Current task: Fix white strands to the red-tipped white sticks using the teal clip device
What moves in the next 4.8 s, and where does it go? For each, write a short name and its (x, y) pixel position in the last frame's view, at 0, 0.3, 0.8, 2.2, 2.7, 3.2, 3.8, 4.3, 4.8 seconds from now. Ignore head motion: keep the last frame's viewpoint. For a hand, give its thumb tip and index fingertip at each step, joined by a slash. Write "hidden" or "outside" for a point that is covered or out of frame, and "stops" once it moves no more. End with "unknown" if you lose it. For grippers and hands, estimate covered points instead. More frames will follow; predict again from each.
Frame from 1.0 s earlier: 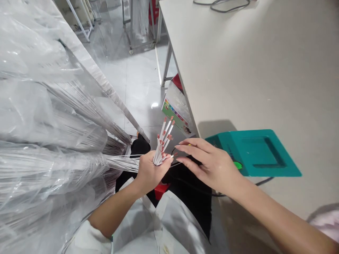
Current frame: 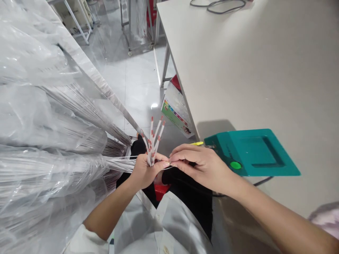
bundle of red-tipped white sticks: (153, 150) (146, 147) (149, 150) (156, 147) (170, 140) (171, 141) (161, 141) (169, 149) (168, 149)
left hand: (168, 163)/(169, 165) (165, 156)/(165, 158) (168, 161)/(171, 163) (172, 158)/(171, 146) (185, 153)/(182, 140) (184, 154)/(180, 142) (180, 153)/(174, 140) (183, 160)/(182, 147) (183, 160)/(183, 147)
right hand: (175, 160)/(171, 164) (168, 156)/(166, 157) (174, 159)/(169, 157) (196, 151)/(196, 141) (207, 144)/(205, 150) (199, 149)/(195, 135) (201, 148)/(198, 139) (186, 153)/(184, 159) (188, 155)/(188, 156)

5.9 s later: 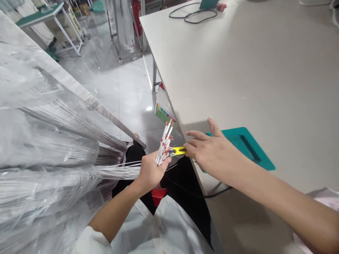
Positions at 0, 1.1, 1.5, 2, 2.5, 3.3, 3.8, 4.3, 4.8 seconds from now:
bundle of red-tipped white sticks: (163, 148) (139, 160) (140, 155) (149, 157) (132, 156) (135, 158) (133, 159) (139, 159) (125, 157)
left hand: (169, 158)/(170, 151) (157, 171)/(156, 153) (158, 166)/(155, 150) (164, 163)/(159, 176) (150, 158)/(154, 158) (150, 164)/(153, 165) (149, 166)/(152, 173) (150, 169)/(149, 181) (144, 169)/(146, 177)
right hand: (195, 146)/(191, 154) (156, 171)/(152, 171) (158, 161)/(155, 161) (160, 161)/(153, 160) (161, 159)/(159, 164) (155, 163)/(152, 161) (155, 163)/(153, 167) (156, 170)/(149, 170) (147, 169)/(147, 170)

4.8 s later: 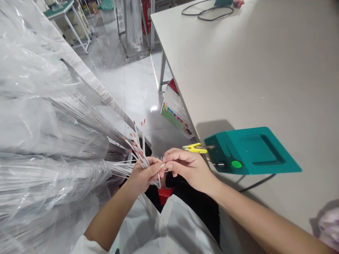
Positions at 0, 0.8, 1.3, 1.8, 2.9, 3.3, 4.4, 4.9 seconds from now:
bundle of red-tipped white sticks: (141, 152) (145, 153) (144, 152) (160, 157) (154, 154) (165, 145) (162, 145) (151, 154)
left hand: (161, 163)/(162, 172) (165, 162)/(166, 169) (162, 159)/(165, 163) (168, 167)/(170, 177) (172, 165)/(171, 157) (181, 154)/(177, 145) (176, 154)/(173, 143) (176, 166)/(178, 152)
right hand: (166, 164)/(165, 165) (173, 161)/(168, 159) (181, 162)/(175, 154) (174, 166)/(173, 165) (193, 159)/(189, 154) (204, 148)/(201, 147) (193, 158)/(193, 139) (172, 161)/(171, 167)

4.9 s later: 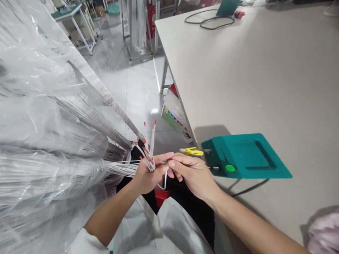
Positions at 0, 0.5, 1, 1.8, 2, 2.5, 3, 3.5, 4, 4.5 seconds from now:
bundle of red-tipped white sticks: (148, 154) (145, 146) (151, 150) (149, 150) (153, 153) (145, 153) (152, 154) (143, 152) (153, 156) (153, 156)
left hand: (172, 166)/(175, 154) (162, 154)/(165, 149) (168, 161)/(172, 166) (161, 155)/(166, 155) (165, 159)/(170, 159) (162, 160)/(165, 168) (165, 164)/(165, 175) (161, 161)/(164, 167) (165, 164)/(170, 169) (168, 164)/(171, 169)
right hand: (168, 161)/(168, 168) (173, 159)/(167, 147) (168, 156)/(169, 166) (169, 158)/(163, 157) (171, 156)/(167, 157) (168, 158)/(167, 164) (169, 162)/(164, 165) (166, 158)/(163, 159) (171, 164)/(168, 161) (175, 164)/(170, 158)

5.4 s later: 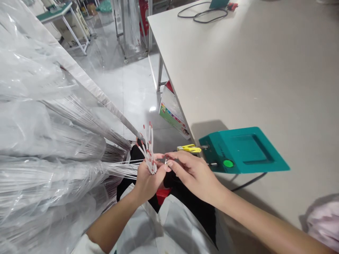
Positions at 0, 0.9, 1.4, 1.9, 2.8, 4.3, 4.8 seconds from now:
bundle of red-tipped white sticks: (149, 155) (161, 145) (168, 145) (160, 147) (142, 147) (142, 152) (138, 153)
left hand: (167, 166)/(164, 160) (178, 154)/(174, 142) (180, 156)/(179, 147) (172, 156)/(176, 153) (158, 155)/(157, 146) (160, 158)/(160, 161) (154, 158)/(157, 162)
right hand: (171, 161)/(167, 159) (195, 147)/(197, 149) (194, 151)/(192, 142) (188, 156)/(187, 138) (169, 154)/(165, 145) (161, 153)/(157, 157) (161, 155)/(158, 160)

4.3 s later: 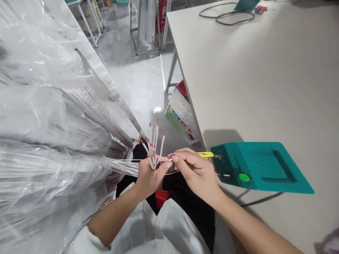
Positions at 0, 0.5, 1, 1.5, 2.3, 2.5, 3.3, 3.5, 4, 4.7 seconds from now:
bundle of red-tipped white sticks: (153, 152) (148, 153) (156, 154) (150, 152) (159, 154) (154, 155) (148, 154) (155, 157) (161, 174) (158, 153)
left hand: (171, 162)/(171, 164) (165, 160)/(167, 165) (171, 165)/(172, 170) (170, 163)/(172, 167) (168, 163)/(171, 167) (169, 163)/(173, 167) (169, 163)/(169, 164) (172, 165)/(174, 167) (167, 168)/(174, 166) (178, 167)/(176, 160)
right hand: (175, 157)/(169, 160) (174, 158)/(170, 163) (179, 163)/(172, 165) (176, 162)/(172, 163) (182, 165)/(175, 162) (180, 165)/(175, 159) (192, 159)/(187, 156) (181, 166)/(175, 161) (175, 163)/(178, 171) (207, 160)/(203, 156)

